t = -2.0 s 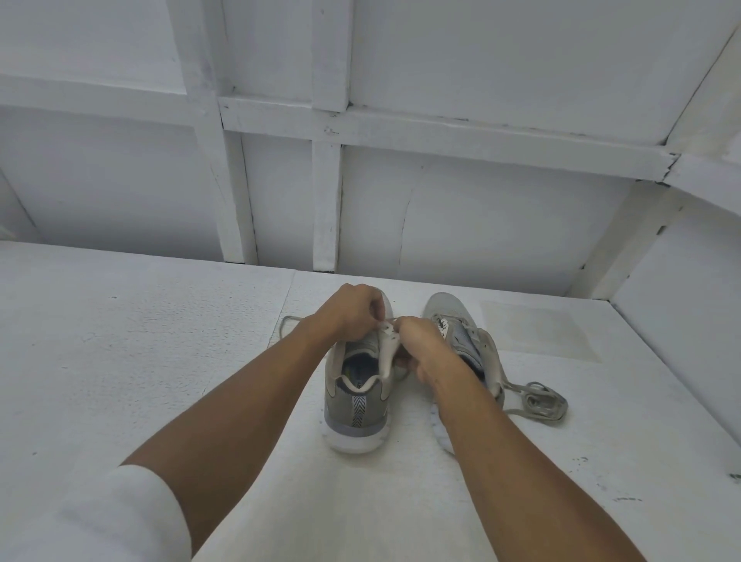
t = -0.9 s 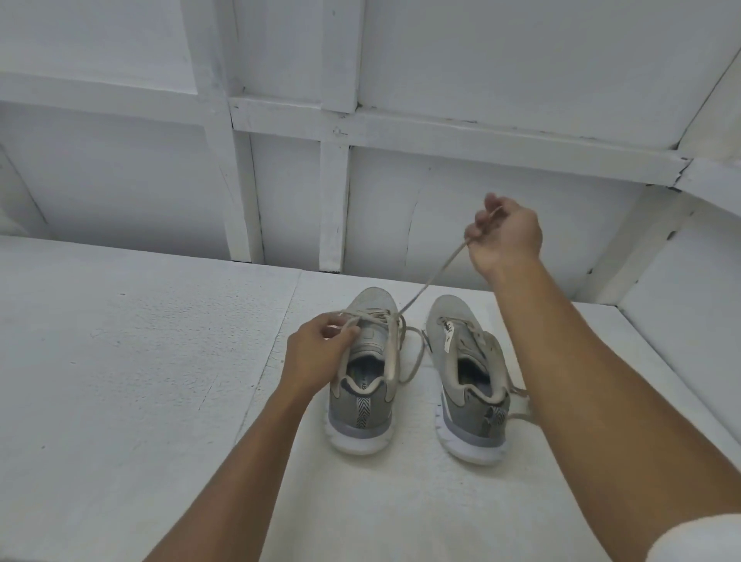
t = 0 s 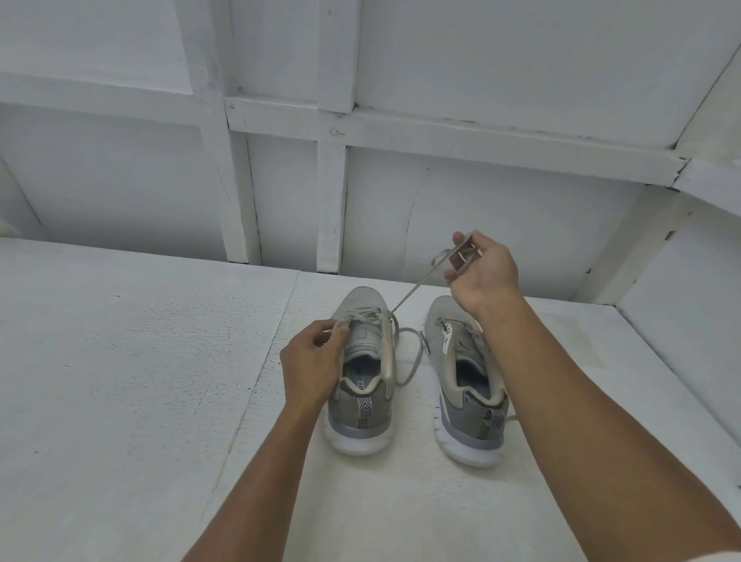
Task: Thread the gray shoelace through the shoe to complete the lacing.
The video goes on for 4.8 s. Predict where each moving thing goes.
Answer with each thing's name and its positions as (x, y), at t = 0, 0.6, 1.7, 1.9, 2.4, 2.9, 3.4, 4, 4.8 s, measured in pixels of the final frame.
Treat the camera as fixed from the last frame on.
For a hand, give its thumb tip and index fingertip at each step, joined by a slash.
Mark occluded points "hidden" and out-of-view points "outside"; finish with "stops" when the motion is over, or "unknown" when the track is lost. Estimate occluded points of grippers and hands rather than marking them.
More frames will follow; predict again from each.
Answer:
gray shoelace: (415, 290) (409, 325) (431, 340) (433, 347) (402, 344) (406, 369) (406, 370) (406, 371) (346, 318)
left hand: (344, 319)/(345, 322) (385, 294)/(385, 297) (424, 362)/(425, 363) (416, 367)/(420, 363) (348, 315)/(347, 314) (324, 323)/(338, 337) (322, 325)/(331, 345) (322, 324)/(332, 346) (337, 320)/(342, 323)
right hand: (469, 237)/(467, 236) (432, 267)/(425, 274) (461, 233)/(454, 235) (469, 211)/(459, 206) (369, 291)/(361, 294) (363, 313)/(354, 316) (360, 316)/(352, 319) (358, 317)/(349, 321) (356, 319)/(353, 309)

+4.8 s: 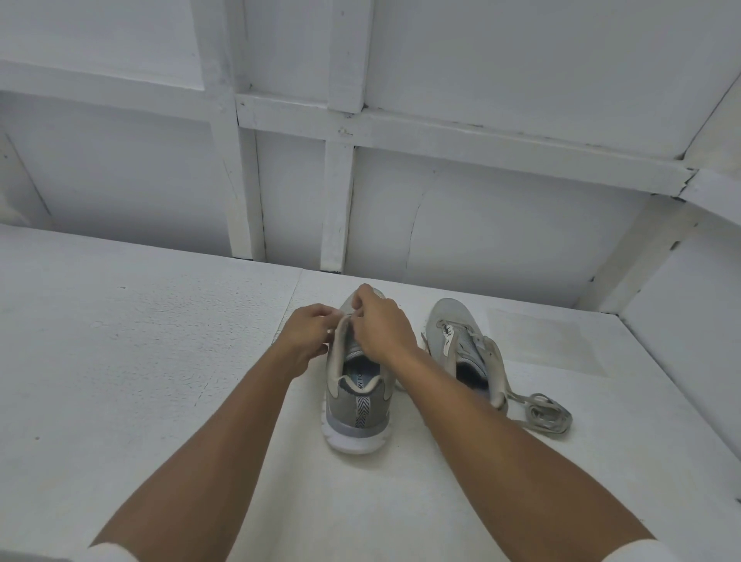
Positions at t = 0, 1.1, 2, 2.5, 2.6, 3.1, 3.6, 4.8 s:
gray shoelace: (348, 316) (316, 303) (374, 320) (382, 325) (382, 325) stops
left hand: (339, 318)/(344, 321) (286, 287)/(289, 299) (374, 307)/(376, 309) (377, 317)/(379, 314) (379, 317)/(379, 316) (380, 320)/(381, 318) (386, 323)/(387, 323) (351, 325)/(341, 332)
right hand: (358, 319)/(355, 308) (383, 337)/(390, 341) (403, 323)/(404, 344) (409, 326)/(397, 333) (410, 328)/(397, 330) (411, 329)/(397, 332) (407, 328)/(394, 335) (397, 316)/(394, 311)

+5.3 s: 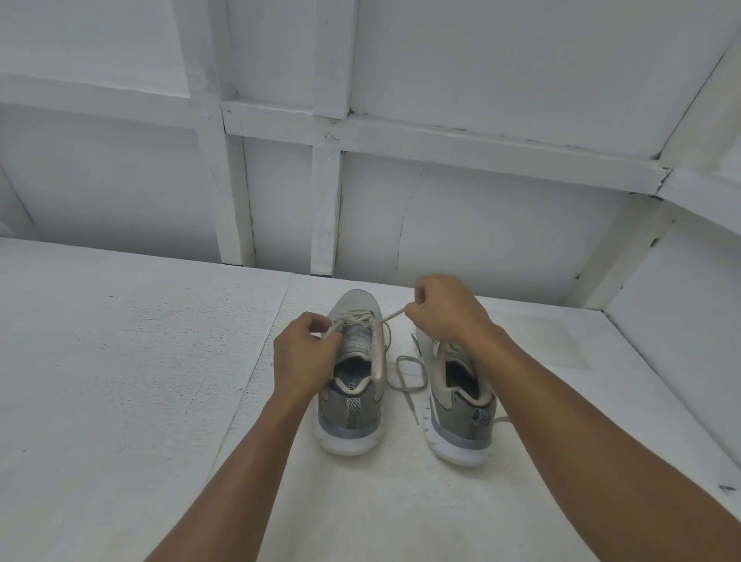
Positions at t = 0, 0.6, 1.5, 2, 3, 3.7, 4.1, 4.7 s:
gray shoelace: (384, 321) (400, 340) (430, 304) (410, 339) (338, 324) (336, 324) (334, 323) (327, 320)
left hand: (339, 324)/(331, 322) (388, 327)/(396, 316) (432, 330)/(434, 315) (345, 331)/(329, 329) (314, 332)/(325, 341) (317, 333)/(324, 346) (330, 318)/(336, 327) (307, 296)/(317, 285)
right hand: (418, 306)/(421, 308) (409, 314)/(406, 322) (432, 243)/(422, 244) (409, 254)/(398, 245) (343, 320)/(338, 324) (336, 322)/(334, 324) (337, 317)/(334, 321) (367, 341)/(383, 342)

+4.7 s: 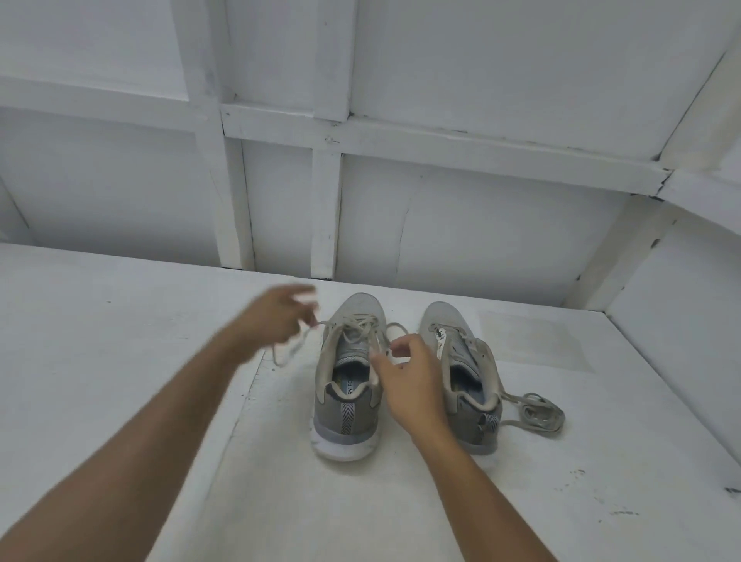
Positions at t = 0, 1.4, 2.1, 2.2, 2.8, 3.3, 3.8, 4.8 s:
gray shoelace: (330, 324) (372, 327) (377, 330) (377, 330) (379, 332) (388, 324) (366, 329) (402, 327)
left hand: (309, 300)/(320, 290) (362, 321)/(369, 318) (366, 324)/(375, 322) (367, 326)/(374, 322) (366, 331)/(367, 324) (346, 337)/(328, 316) (342, 337)/(323, 343) (391, 326)/(397, 307)
right hand: (371, 346)/(387, 347) (390, 338)/(376, 349) (390, 337)/(374, 348) (390, 338)/(374, 346) (392, 330)/(377, 337) (451, 281)/(442, 276) (392, 330)/(391, 335) (430, 315)/(431, 323)

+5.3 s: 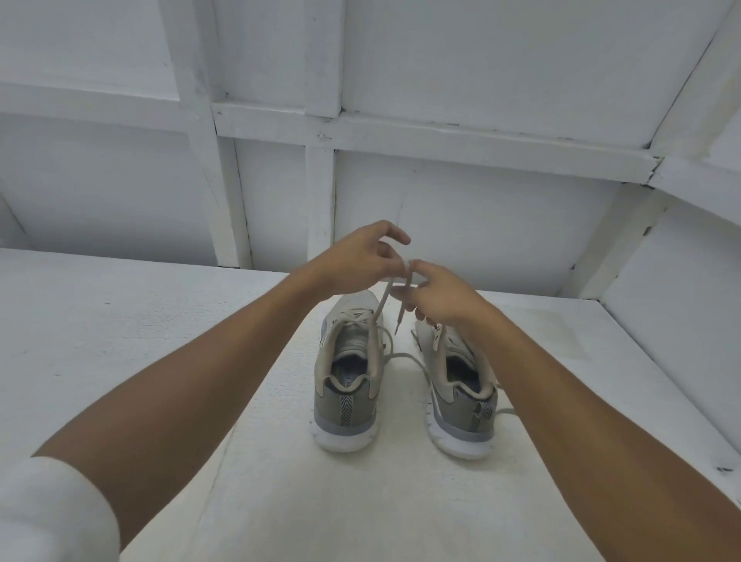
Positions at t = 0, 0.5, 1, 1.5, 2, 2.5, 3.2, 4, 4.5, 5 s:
gray shoelace: (384, 301) (400, 348) (345, 319) (337, 326) (333, 327) (334, 327) (332, 322) (324, 322) (362, 322) (368, 330)
left hand: (409, 267)/(408, 245) (345, 292)/(340, 289) (331, 318)/(332, 325) (316, 328)/(333, 327) (316, 329)/(337, 330) (317, 327)/(338, 332) (301, 313)/(309, 315) (300, 294)/(311, 291) (354, 318)/(360, 319) (361, 325)/(367, 324)
right hand: (396, 286)/(393, 275) (412, 247)/(404, 253) (350, 309)/(344, 317) (339, 322)/(337, 323) (338, 323)/(333, 324) (343, 323)/(335, 323) (359, 324)/(349, 307) (371, 333)/(375, 342) (382, 333)/(372, 347) (390, 338)/(383, 356)

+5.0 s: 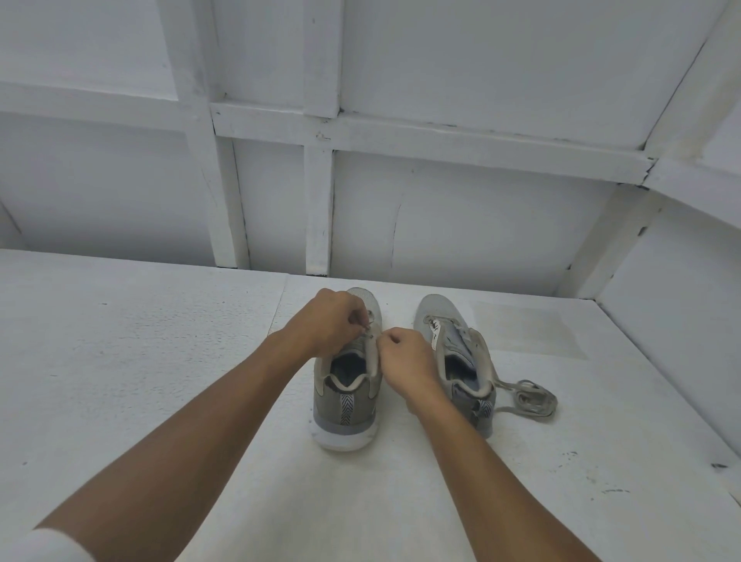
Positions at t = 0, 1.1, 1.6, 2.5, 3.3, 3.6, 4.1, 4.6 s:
gray shoelace: (367, 329) (379, 331) (379, 331) (399, 339) (406, 317) (394, 334) (382, 329) (372, 325)
left hand: (359, 324)/(365, 323) (362, 335)/(371, 332) (342, 339)/(346, 308) (390, 324)/(380, 327) (403, 319)/(405, 328) (341, 312)/(346, 313) (363, 297)/(370, 308) (331, 316)/(327, 317)
right hand: (388, 337)/(382, 355) (381, 330)/(372, 335) (415, 308)/(414, 309) (424, 290)/(417, 288) (435, 265)/(419, 261) (399, 277)/(378, 260) (356, 265)/(362, 266) (363, 284)/(358, 290)

